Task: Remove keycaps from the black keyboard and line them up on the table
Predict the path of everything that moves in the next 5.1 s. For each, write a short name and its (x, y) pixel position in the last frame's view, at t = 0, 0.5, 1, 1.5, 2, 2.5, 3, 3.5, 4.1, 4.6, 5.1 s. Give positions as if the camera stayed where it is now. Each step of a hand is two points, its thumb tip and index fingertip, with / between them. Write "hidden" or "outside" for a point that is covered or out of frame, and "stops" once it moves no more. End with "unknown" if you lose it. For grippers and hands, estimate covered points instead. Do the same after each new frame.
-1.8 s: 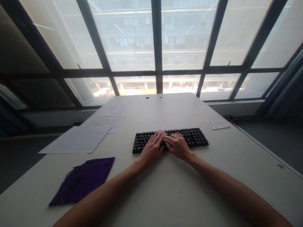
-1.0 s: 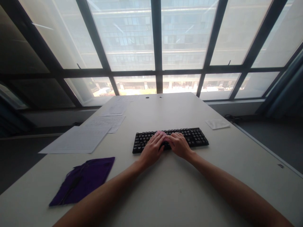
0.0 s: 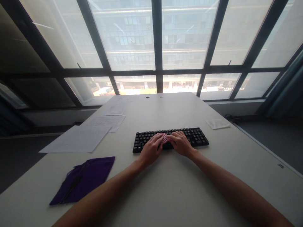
pink patterned cloth: (164, 137) (165, 138) (165, 137) (165, 138) (166, 138) (168, 133) (171, 131) (168, 133) (167, 135) (166, 137) (167, 138)
right hand: (169, 139)/(166, 139) (166, 142)/(164, 135) (167, 143)/(167, 137) (165, 144)/(163, 135) (166, 143)/(163, 135) (169, 138)/(168, 133) (172, 136)/(170, 131) (169, 138)/(167, 133) (167, 141)/(165, 136) stops

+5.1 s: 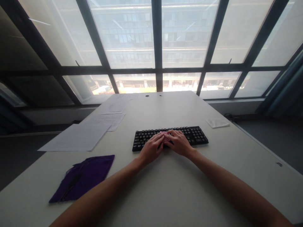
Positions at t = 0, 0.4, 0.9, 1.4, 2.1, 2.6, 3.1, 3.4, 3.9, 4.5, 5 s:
pink patterned cloth: (166, 136) (166, 137) (166, 137) (167, 136) (167, 137) (169, 136) (170, 134) (169, 138) (169, 133) (169, 130) (174, 129)
right hand: (165, 142)/(163, 135) (165, 142)/(165, 135) (166, 142)/(164, 134) (166, 142)/(164, 134) (166, 142)/(165, 134) (167, 141)/(165, 133) (169, 140)/(167, 131) (168, 144)/(164, 135) (169, 138)/(169, 131) (167, 133)/(169, 128) (171, 133)/(173, 127)

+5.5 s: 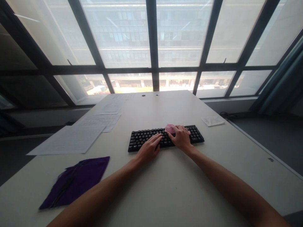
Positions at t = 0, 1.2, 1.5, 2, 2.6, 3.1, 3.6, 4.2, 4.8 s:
pink patterned cloth: (171, 129) (166, 133) stops
right hand: (168, 132)/(171, 127) (165, 137)/(165, 131) (165, 137)/(165, 130) (164, 140)/(163, 133) stops

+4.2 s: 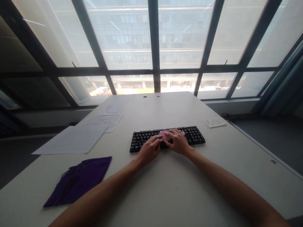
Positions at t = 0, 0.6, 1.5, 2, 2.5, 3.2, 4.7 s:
right hand: (165, 141)/(164, 133) (165, 141)/(164, 133) (165, 141)/(164, 133) (165, 140)/(164, 133) (165, 139)/(165, 133) (165, 138)/(166, 131) (168, 135)/(170, 130)

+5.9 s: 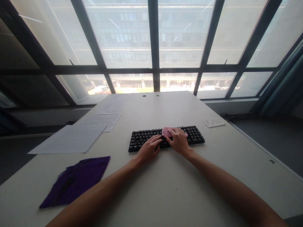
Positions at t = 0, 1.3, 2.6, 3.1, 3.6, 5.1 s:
right hand: (166, 136)/(168, 131) (165, 136)/(167, 129) (163, 139)/(163, 132) (163, 139)/(164, 132) (163, 140)/(163, 133) (163, 142)/(161, 135)

